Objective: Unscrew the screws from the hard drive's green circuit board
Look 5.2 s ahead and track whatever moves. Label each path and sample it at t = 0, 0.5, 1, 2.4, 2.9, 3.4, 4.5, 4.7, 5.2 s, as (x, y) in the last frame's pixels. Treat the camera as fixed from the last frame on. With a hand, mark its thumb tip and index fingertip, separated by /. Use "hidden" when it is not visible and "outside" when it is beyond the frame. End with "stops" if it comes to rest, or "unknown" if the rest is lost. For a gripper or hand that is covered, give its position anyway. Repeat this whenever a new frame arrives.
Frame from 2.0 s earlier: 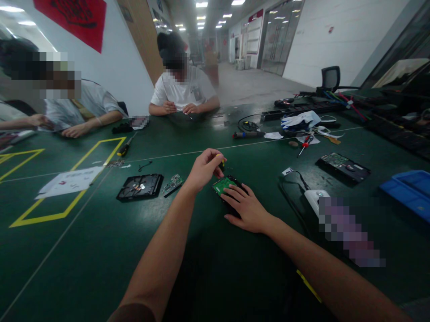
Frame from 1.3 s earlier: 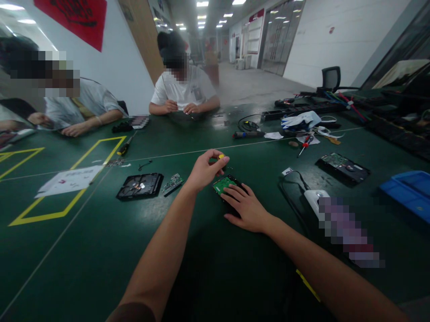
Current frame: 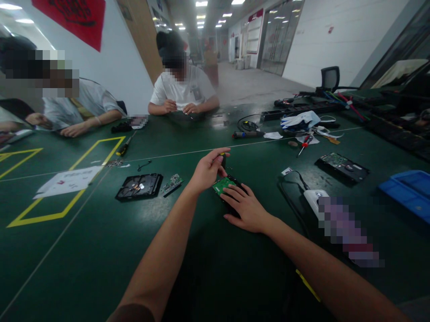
left hand: (224, 156)/(230, 150) (228, 161)/(226, 154) (227, 160)/(229, 152) (231, 161)/(227, 159) (227, 158)/(229, 155) (228, 160)/(226, 155) (224, 156)/(228, 153) (227, 157)/(225, 154) (228, 160)/(228, 153)

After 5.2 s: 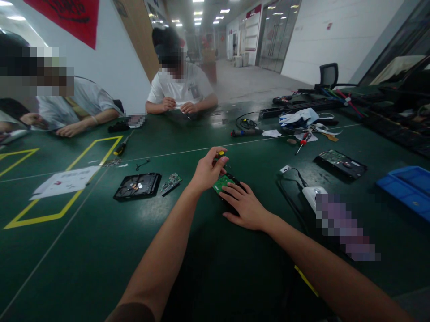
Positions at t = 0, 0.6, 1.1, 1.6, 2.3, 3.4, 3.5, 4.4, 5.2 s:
left hand: (226, 158)/(227, 152) (228, 160)/(232, 159) (227, 157)/(226, 155) (223, 153)/(227, 149) (229, 161)/(223, 154) (225, 154)/(228, 155) stops

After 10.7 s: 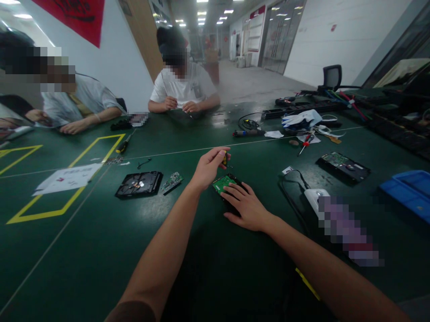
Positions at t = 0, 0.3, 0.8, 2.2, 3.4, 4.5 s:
left hand: (225, 152)/(230, 150) (224, 152)/(223, 155) (222, 151)/(226, 151) (227, 154)/(224, 155) (221, 153)/(226, 152) (223, 156)/(230, 155)

